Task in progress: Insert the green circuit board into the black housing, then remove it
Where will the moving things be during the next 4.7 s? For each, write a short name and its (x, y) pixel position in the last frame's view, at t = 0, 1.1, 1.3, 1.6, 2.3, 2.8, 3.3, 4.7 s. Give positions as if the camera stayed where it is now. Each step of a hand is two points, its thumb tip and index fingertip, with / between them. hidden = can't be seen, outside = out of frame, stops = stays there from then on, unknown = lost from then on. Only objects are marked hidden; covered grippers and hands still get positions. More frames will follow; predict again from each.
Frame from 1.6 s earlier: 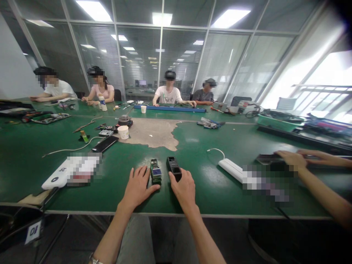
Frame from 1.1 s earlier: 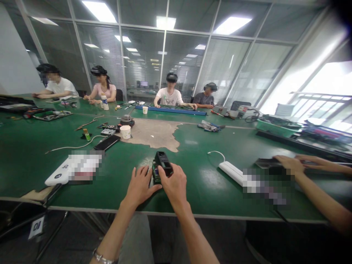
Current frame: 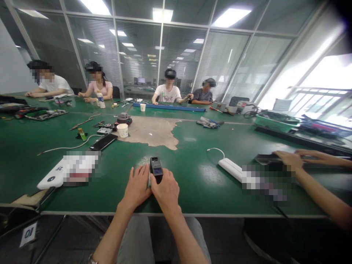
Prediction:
black plastic housing: (156, 169) (157, 170) (157, 171) (157, 168) (177, 168) (175, 169) (177, 169) (155, 165)
left hand: (151, 183)/(150, 165) (151, 183)/(153, 169) (151, 184)/(153, 170) (153, 185)/(153, 170) (160, 187)/(153, 171) (160, 186)/(154, 170) (160, 186)/(152, 168) (155, 184)/(152, 169)
right hand: (154, 175)/(160, 174) (155, 177)/(161, 175) (155, 177)/(161, 176) (155, 174)/(160, 170) (177, 173)/(181, 168) (175, 175)/(179, 172) (174, 175)/(183, 167) (154, 169)/(159, 165)

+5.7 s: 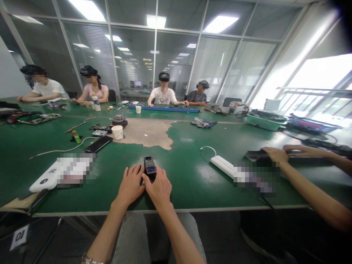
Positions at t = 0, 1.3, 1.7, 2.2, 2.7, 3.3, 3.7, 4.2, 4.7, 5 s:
black plastic housing: (150, 169) (166, 163) (166, 165) (167, 166) (168, 166) (164, 161) (154, 160) (150, 163) (149, 165) (150, 168)
left hand: (144, 181)/(146, 167) (152, 181)/(146, 166) (152, 181)/(147, 168) (152, 181)/(147, 167) (152, 181)/(146, 167) (151, 181)/(147, 167) (150, 180)/(146, 167) (148, 181)/(143, 163) (145, 180)/(140, 159) (145, 180)/(143, 162)
right hand: (146, 174)/(155, 168) (165, 168)/(169, 163) (165, 169)/(169, 166) (165, 171)/(171, 167) (166, 171)/(172, 167) (164, 165)/(166, 163) (153, 163)/(156, 162) (147, 167)/(153, 166) (148, 171)/(153, 169) (148, 173)/(153, 170)

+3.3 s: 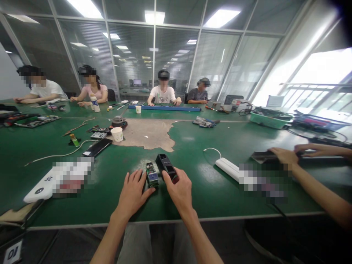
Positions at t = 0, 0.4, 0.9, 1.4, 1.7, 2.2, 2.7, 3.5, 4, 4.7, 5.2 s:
black plastic housing: (167, 168) (155, 167) (152, 170) (151, 172) (151, 175) (152, 175) (152, 175) (167, 164) (171, 170) (171, 172) (171, 174)
left hand: (153, 189)/(148, 173) (152, 188)/(148, 173) (150, 188)/(144, 169) (147, 187)/(141, 166) (146, 187)/(144, 168) (147, 189)/(147, 172) (147, 189)/(147, 173) (155, 191)/(147, 173) stops
right hand: (167, 172)/(169, 170) (155, 170)/(158, 169) (149, 174)/(155, 173) (150, 178)/(155, 176) (150, 181)/(155, 177) (150, 184)/(158, 174) (150, 181)/(155, 179) (166, 170)/(170, 168) (170, 175)/(174, 174) (168, 179)/(180, 170) (171, 181)/(175, 174)

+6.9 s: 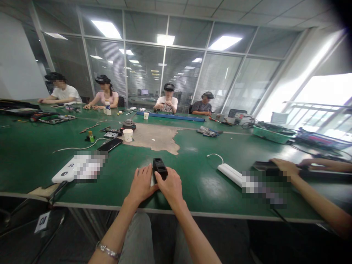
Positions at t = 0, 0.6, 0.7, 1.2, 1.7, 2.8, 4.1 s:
black plastic housing: (160, 169) (160, 170) (160, 170) (163, 163) (177, 164) (178, 169) (161, 166)
right hand: (159, 173)/(163, 171) (158, 175)/(162, 172) (158, 175)/(162, 173) (163, 167)/(166, 165) (176, 168)/(179, 167) (176, 175)/(183, 169) (160, 169)/(163, 168)

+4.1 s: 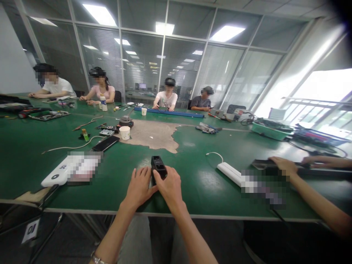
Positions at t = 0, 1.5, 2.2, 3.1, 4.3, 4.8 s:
black plastic housing: (159, 167) (159, 171) (170, 160) (177, 169) (176, 170) (171, 164)
right hand: (158, 171)/(161, 169) (156, 177)/(161, 174) (168, 165)/(171, 164) (176, 173)/(179, 172) (176, 174)/(179, 173) (170, 168)/(173, 168)

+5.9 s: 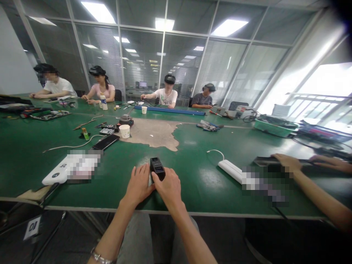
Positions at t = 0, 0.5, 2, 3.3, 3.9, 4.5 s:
black plastic housing: (157, 169) (158, 169) (174, 161) (175, 168) (173, 164) (160, 163)
right hand: (156, 172)/(161, 173) (155, 177)/(163, 173) (173, 166)/(176, 165) (175, 173)/(180, 170) (173, 168)/(177, 166) (160, 167)/(164, 166)

